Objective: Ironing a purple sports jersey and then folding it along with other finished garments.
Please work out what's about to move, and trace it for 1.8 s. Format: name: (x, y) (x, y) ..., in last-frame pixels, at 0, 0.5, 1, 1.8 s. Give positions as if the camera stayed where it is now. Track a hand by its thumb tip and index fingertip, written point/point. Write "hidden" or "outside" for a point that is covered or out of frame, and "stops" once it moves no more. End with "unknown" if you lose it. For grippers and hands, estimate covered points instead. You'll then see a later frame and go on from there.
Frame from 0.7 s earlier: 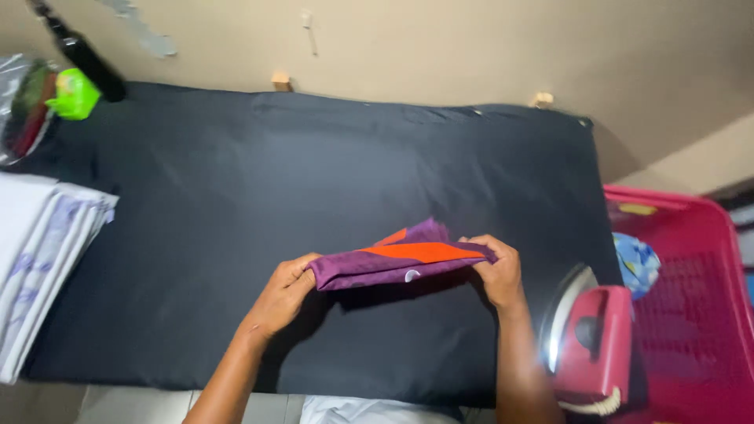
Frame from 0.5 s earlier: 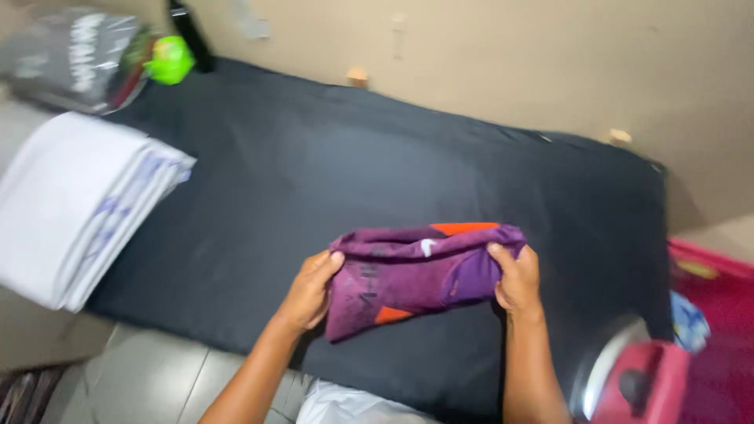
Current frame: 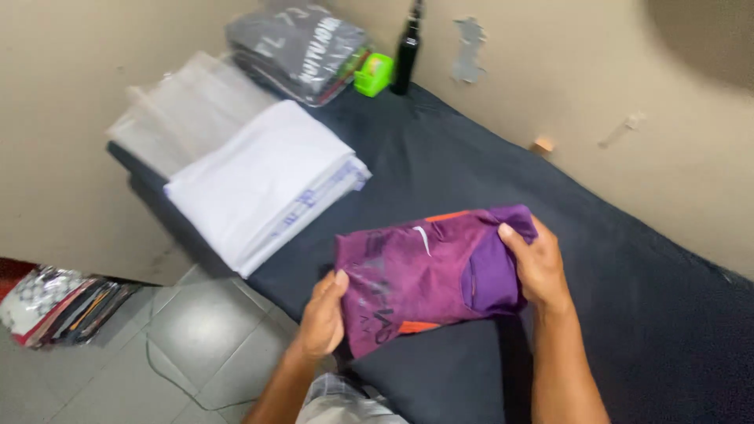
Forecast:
folded purple sports jersey: (430, 278) (285, 178) (285, 174) (279, 170)
left hand: (340, 275)/(362, 265) (198, 196)/(214, 179) (259, 227)/(222, 192) (215, 204)/(188, 182)
right hand: (502, 229)/(496, 218) (326, 104)/(328, 104) (339, 142)/(321, 100) (364, 143)/(356, 126)

